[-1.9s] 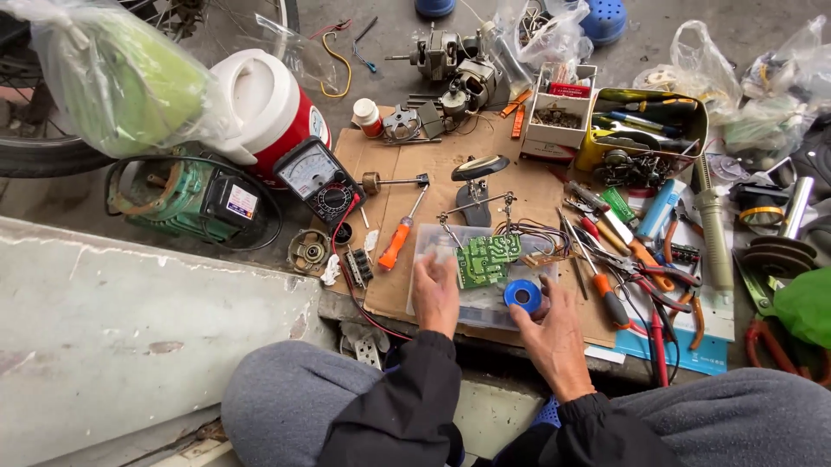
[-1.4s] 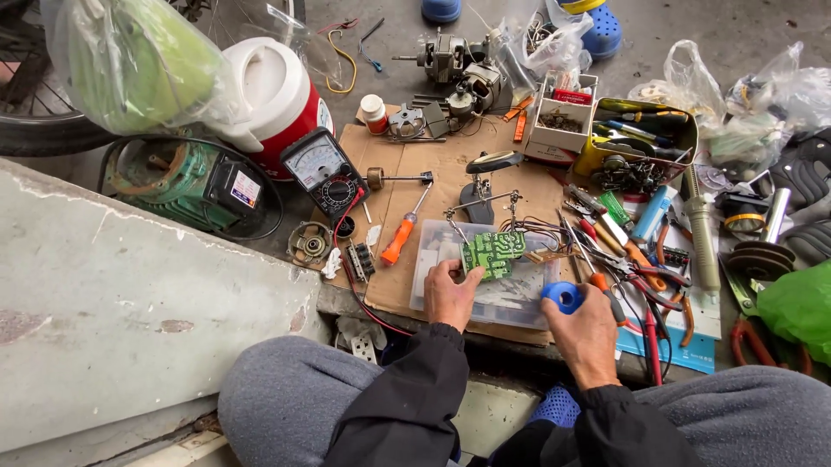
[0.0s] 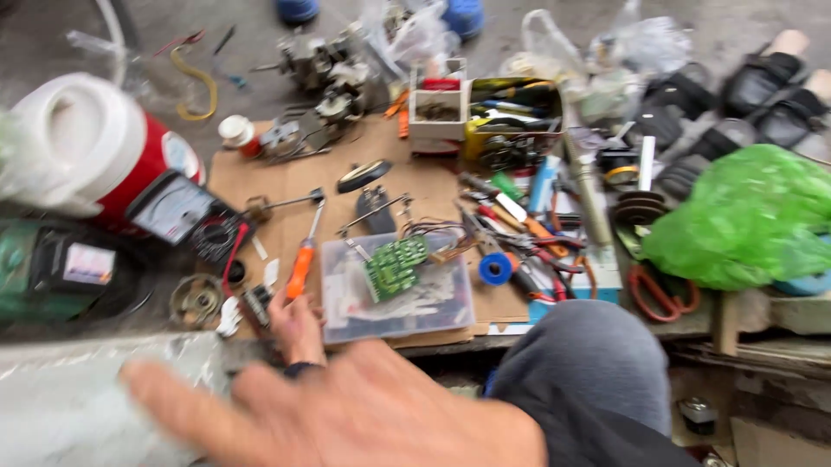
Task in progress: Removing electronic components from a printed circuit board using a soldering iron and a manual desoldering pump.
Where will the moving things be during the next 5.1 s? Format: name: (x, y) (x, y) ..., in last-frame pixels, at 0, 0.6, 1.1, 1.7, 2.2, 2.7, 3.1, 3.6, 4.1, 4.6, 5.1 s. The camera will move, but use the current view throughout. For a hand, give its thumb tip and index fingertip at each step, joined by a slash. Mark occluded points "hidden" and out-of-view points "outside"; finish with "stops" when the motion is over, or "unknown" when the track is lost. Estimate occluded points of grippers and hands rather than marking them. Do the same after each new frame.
beige desoldering pump: (588, 195) (588, 195) (588, 195) (583, 183) (574, 174) (469, 317) (462, 342) (372, 296) (290, 260) (308, 267) (329, 265)
left hand: (300, 304)/(287, 288) (254, 215)/(222, 201) (276, 275)/(263, 233) (218, 301)/(158, 277) (343, 216)/(342, 171) (366, 244)/(424, 258) (398, 302)/(449, 309) (366, 324)/(345, 249) (273, 230)/(278, 238) (292, 241)/(289, 230) (303, 251)/(309, 237)
right hand: (261, 415)/(156, 369) (219, 241)/(206, 206) (289, 260)/(280, 171) (589, 209)/(598, 211) (598, 226)/(613, 205) (481, 345)/(484, 317) (461, 347)/(454, 334) (389, 313)/(393, 270) outside/(806, 341) (668, 439)/(675, 423) outside

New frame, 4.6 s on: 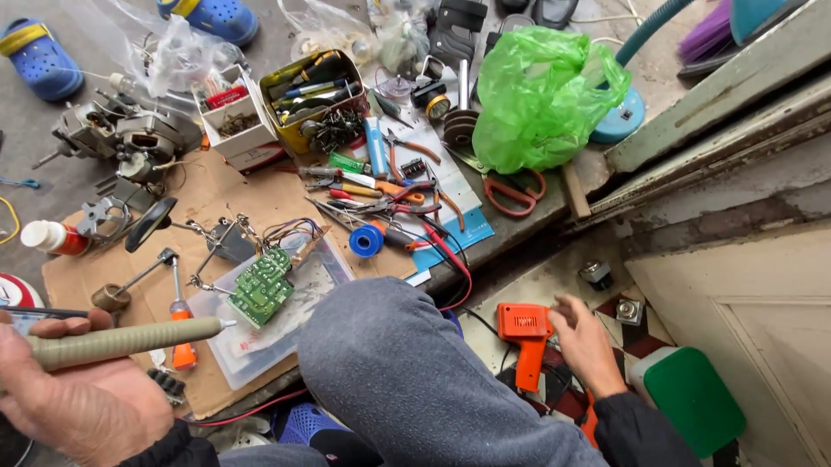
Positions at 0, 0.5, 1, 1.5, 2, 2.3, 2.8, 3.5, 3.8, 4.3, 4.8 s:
beige desoldering pump: (71, 350) (149, 337) (211, 327) (176, 331) outside outside outside outside outside outside outside
orange soldering gun: (591, 422) (608, 407) (633, 417) (657, 415) (759, 434) hidden hidden outside outside outside outside
left hand: outside/(14, 323) (49, 338)/(69, 315) (93, 318)/(110, 292) (63, 315)/(79, 301) outside outside outside outside outside (18, 373)/(19, 368) (23, 373)/(26, 367)
right hand: (558, 317)/(562, 300) (608, 394)/(607, 387) (581, 426)/(606, 439) (598, 409)/(593, 415) (577, 303)/(603, 267) (544, 293)/(563, 268) (534, 272)/(563, 239) (255, 128)/(266, 118) (222, 126)/(236, 132) (226, 126)/(239, 131) (231, 127)/(243, 135)

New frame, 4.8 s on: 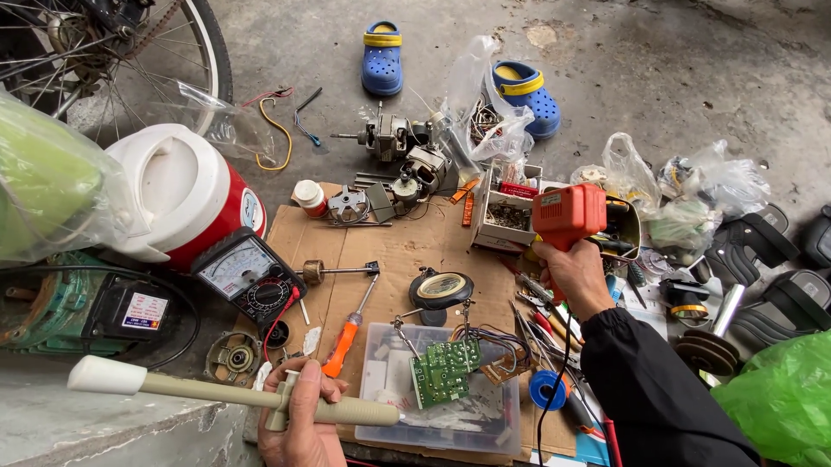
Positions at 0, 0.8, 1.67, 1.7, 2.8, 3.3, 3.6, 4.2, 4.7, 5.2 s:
beige desoldering pump: (260, 400) (252, 390) (348, 368) (348, 368) (350, 366) (351, 368) (348, 367) (341, 362) (342, 359) (345, 354)
orange soldering gun: (569, 215) (585, 211) (552, 445) (550, 445) (536, 432) stops
left hand: (308, 375)/(304, 362) (294, 367)/(296, 365) (367, 354)/(371, 348) (363, 355)/(372, 355) (377, 340)/(374, 345) (383, 340)/(379, 345) (381, 340)/(379, 344) (371, 333)/(368, 339) (366, 331)/(365, 335) (370, 327)/(370, 330)
right hand: (537, 249)/(537, 256) (551, 245)/(555, 238) (510, 466)/(517, 445) (509, 466)/(517, 441) (495, 456)/(513, 416) (494, 454)/(508, 422) (494, 451)/(507, 421) (493, 449)/(502, 427) stops

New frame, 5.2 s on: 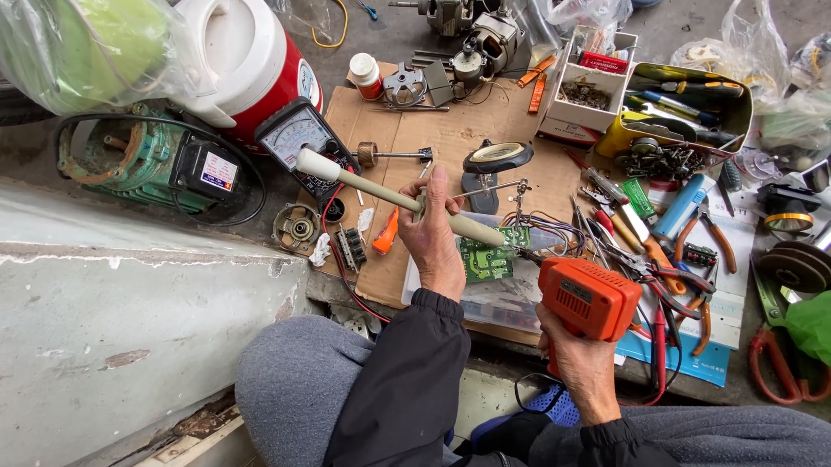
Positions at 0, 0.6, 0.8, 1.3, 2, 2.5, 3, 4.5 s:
beige desoldering pump: (410, 204) (410, 200) (412, 199) (423, 195) (428, 189) (423, 189) (498, 258) (559, 341)
orange soldering gun: (587, 298) (585, 298) (586, 298) (582, 298) (582, 297) (591, 299) (785, 322) (666, 287)
left hand: (436, 177)/(434, 186) (432, 172)/(431, 181) (434, 171)/(434, 180) (453, 168)/(449, 181) (466, 161)/(457, 182) (461, 168)/(445, 175) (473, 273)/(509, 226) (559, 325)/(554, 331)
right hand: (542, 313)/(551, 297) (541, 311)/(547, 301) (540, 312)/(548, 301) (540, 312)/(547, 297) (539, 312)/(545, 303) (546, 315)/(553, 303) (708, 319)/(742, 288) (602, 308)/(620, 284)

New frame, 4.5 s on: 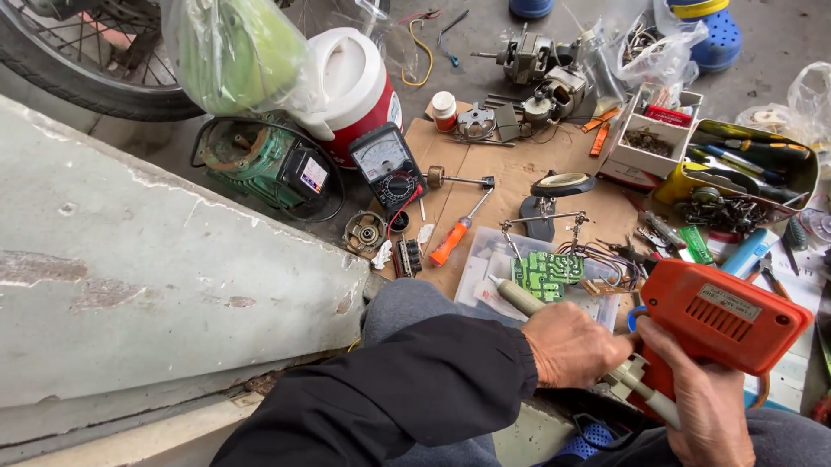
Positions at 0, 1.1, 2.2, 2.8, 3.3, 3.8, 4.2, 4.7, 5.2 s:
beige desoldering pump: (604, 361) (478, 187) (474, 204) stops
orange soldering gun: (717, 318) (753, 355) (631, 321) (634, 321) (636, 320) stops
left hand: (604, 345)/(600, 350) (510, 205)/(496, 189) (502, 188)/(494, 194) (488, 187)/(499, 204) stops
right hand: (651, 331)/(669, 313) (676, 356)/(722, 321) (588, 331)/(597, 320) (590, 331)/(596, 324) (591, 332)/(599, 320) stops

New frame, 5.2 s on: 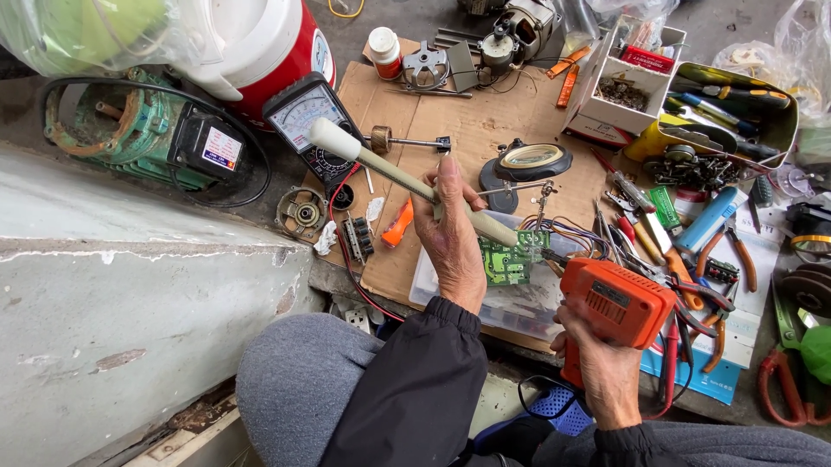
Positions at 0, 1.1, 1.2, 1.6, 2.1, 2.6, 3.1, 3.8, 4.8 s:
beige desoldering pump: (425, 191) (446, 180) (454, 176) (456, 171) (446, 172) (403, 178) (414, 177) (502, 147) (533, 368)
orange soldering gun: (614, 302) (613, 303) (611, 301) (610, 302) (609, 301) (702, 284) (730, 86) (819, 107) (734, 343)
left hand: (442, 168)/(461, 187) (470, 161)/(478, 168) (481, 157)/(481, 165) (493, 151)/(483, 165) (473, 158)/(470, 163) (427, 156)/(425, 159) (430, 157)/(427, 170) (513, 183)/(496, 123) (507, 357)/(513, 347)
right hand: (565, 318)/(571, 304) (562, 315)/(567, 306) (562, 315)/(566, 304) (561, 315)/(565, 303) (561, 313)/(563, 305) (640, 286)/(649, 274) (677, 125)/(676, 131) (740, 135)/(753, 120) (661, 358)/(656, 339)

